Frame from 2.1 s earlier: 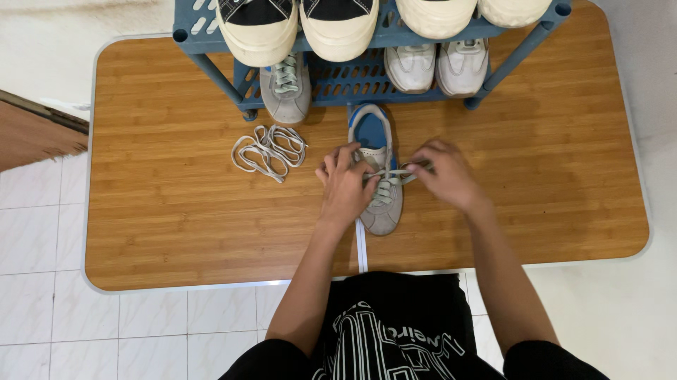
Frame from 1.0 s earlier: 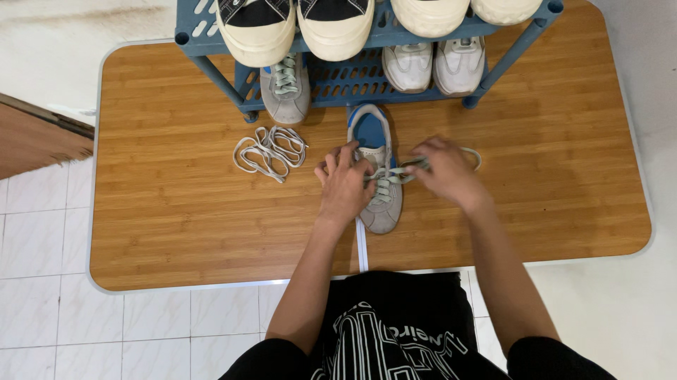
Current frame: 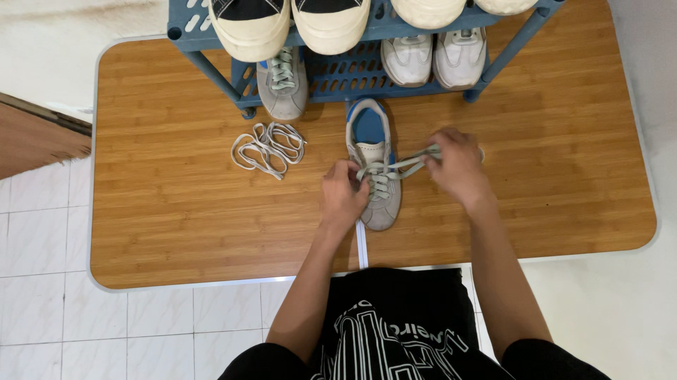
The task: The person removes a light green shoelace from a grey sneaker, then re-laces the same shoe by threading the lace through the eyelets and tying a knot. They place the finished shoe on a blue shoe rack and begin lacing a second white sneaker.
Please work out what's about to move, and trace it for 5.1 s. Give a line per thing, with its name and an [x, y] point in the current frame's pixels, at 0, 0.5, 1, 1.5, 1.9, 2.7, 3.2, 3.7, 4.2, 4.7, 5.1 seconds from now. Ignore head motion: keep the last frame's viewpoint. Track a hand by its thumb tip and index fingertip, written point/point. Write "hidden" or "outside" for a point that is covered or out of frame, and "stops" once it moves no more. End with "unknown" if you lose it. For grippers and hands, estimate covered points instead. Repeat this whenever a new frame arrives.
light green shoelace: [400, 168] [391, 171] [390, 171] [388, 171] [386, 172] [386, 171] [390, 170] [387, 168] [377, 173] [401, 174] [422, 162]
left hand: [369, 178]/[356, 167] [376, 178]/[372, 161] [374, 175]/[377, 164] [375, 175]/[377, 167] [373, 164]/[372, 161] [377, 186]/[374, 166] [375, 190]/[364, 162] [358, 189]/[360, 159] [361, 187]/[359, 153] [385, 164]/[386, 145] [411, 154]/[420, 153]
right hand: [426, 157]/[431, 146] [390, 174]/[393, 167] [393, 174]/[390, 167] [394, 178]/[394, 172] [386, 168]/[390, 160] [385, 168]/[396, 176] [400, 160]/[400, 164] [398, 156]/[398, 163] [373, 184]/[384, 177] [393, 155]/[395, 161] [429, 153]/[430, 151]

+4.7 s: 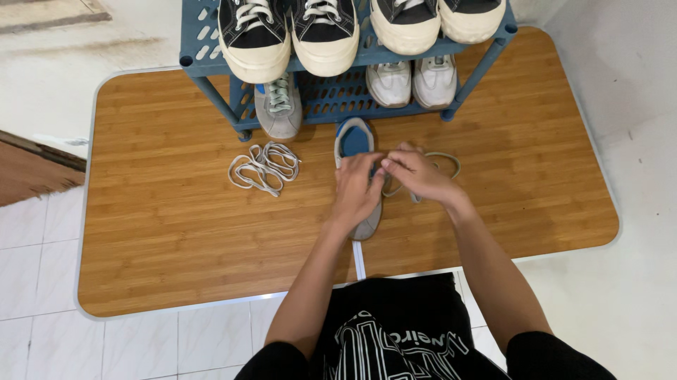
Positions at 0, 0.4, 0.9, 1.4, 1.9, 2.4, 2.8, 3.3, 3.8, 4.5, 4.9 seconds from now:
light green shoelace: [394, 183] [412, 171] [421, 170] [428, 165] [434, 165] [435, 162] [428, 159] [417, 164] [376, 176] [370, 181] [369, 183]
left hand: [379, 173]/[379, 156] [402, 165]/[409, 164] [419, 157]/[421, 157] [416, 144]/[414, 148] [429, 146]/[435, 130] [438, 143]/[444, 132] [412, 146]/[411, 146] [378, 152]/[377, 142] [360, 168]/[365, 151] [358, 165]/[354, 154] [344, 185]/[360, 170]
right hand: [385, 166]/[387, 172] [418, 161]/[420, 160] [426, 158]/[433, 152] [451, 132]/[441, 143] [452, 146]/[450, 159] [454, 140]/[449, 155] [458, 137]/[458, 156] [448, 132]/[470, 142] [376, 168]/[372, 167] [370, 172]/[370, 173] [370, 182]/[370, 176]

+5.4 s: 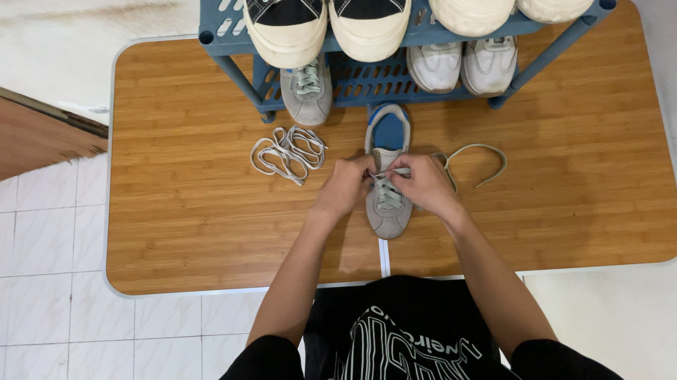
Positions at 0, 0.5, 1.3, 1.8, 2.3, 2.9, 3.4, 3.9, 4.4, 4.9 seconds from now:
light green shoelace: [394, 178] [390, 180] [388, 179] [379, 180] [388, 181] [384, 181] [382, 182] [393, 181] [383, 181] [391, 183]
left hand: [371, 182]/[372, 172] [369, 182]/[372, 173] [356, 182]/[361, 168] [297, 184]/[299, 175] [363, 182]/[353, 178] [332, 180]/[326, 180] [309, 181]/[303, 176] [377, 180]/[371, 183] [316, 176]/[311, 176] [373, 187]/[361, 183]
right hand: [390, 175]/[392, 171] [388, 176]/[387, 174] [390, 185]/[391, 176] [394, 186]/[395, 176] stops

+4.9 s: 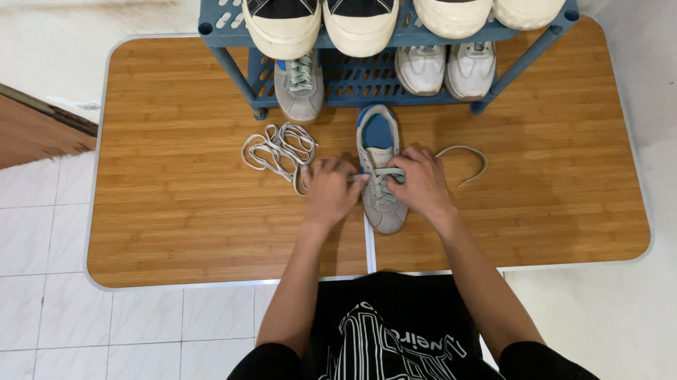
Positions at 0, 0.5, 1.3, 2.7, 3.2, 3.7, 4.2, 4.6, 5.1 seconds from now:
light green shoelace: [381, 176] [379, 176] [350, 156] [327, 156] [330, 166] [362, 153] [385, 168] [388, 171] [391, 172]
left hand: [364, 180]/[352, 176] [348, 170]/[343, 174] [354, 150]/[351, 157] [288, 158]/[294, 168] [313, 165]/[309, 179] [342, 147]/[339, 133] [376, 167]/[375, 159] stops
right hand: [388, 182]/[390, 169] [390, 183]/[390, 170] [351, 167]/[349, 147] [337, 168]/[331, 145] [333, 167]/[331, 164] [368, 153]/[367, 144] [383, 170]/[396, 159] [396, 170]/[397, 158] [393, 171]/[395, 160]

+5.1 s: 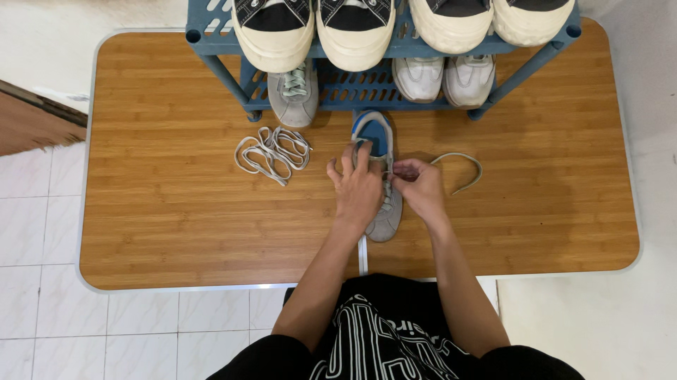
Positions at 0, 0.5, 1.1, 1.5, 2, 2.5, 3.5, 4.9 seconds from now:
light green shoelace: [388, 179] [389, 176] [406, 173] [403, 176] [404, 175] [406, 173] [407, 173] [404, 177]
left hand: [376, 178]/[375, 171] [382, 177]/[379, 172] [383, 180]/[376, 176] [388, 188]/[379, 177] [380, 187]/[374, 179] [380, 187]/[375, 183] [376, 188]/[371, 173] [377, 182]/[374, 172]
right hand: [391, 178]/[393, 167] [396, 172]/[394, 169] [441, 154]/[442, 153] [414, 161]/[414, 156] [420, 166]/[420, 168] [444, 163]/[443, 164] [437, 158]/[435, 158] [425, 164]/[430, 164]

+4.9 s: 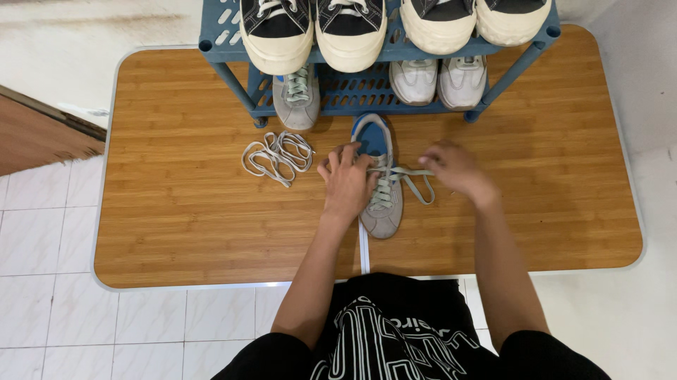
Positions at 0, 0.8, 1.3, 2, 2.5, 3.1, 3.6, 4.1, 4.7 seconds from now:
light green shoelace: [402, 174] [402, 172] [391, 172] [443, 166] [451, 159] [466, 163] [447, 157] [415, 167] [384, 176]
left hand: [375, 178]/[372, 168] [376, 191]/[373, 172] [378, 188]/[375, 168] [438, 155]/[435, 157] [418, 144]/[412, 145] [468, 152]/[465, 154] [420, 146]/[416, 147] [370, 151]/[375, 140] [359, 180]/[364, 167]
right hand: [421, 160]/[427, 161] [421, 159]/[424, 162] [392, 177]/[399, 170] [437, 154]/[441, 168] [511, 137]/[506, 155] [480, 150]/[476, 162] [506, 137]/[515, 151] [421, 142]/[426, 142] [383, 167]/[376, 162]

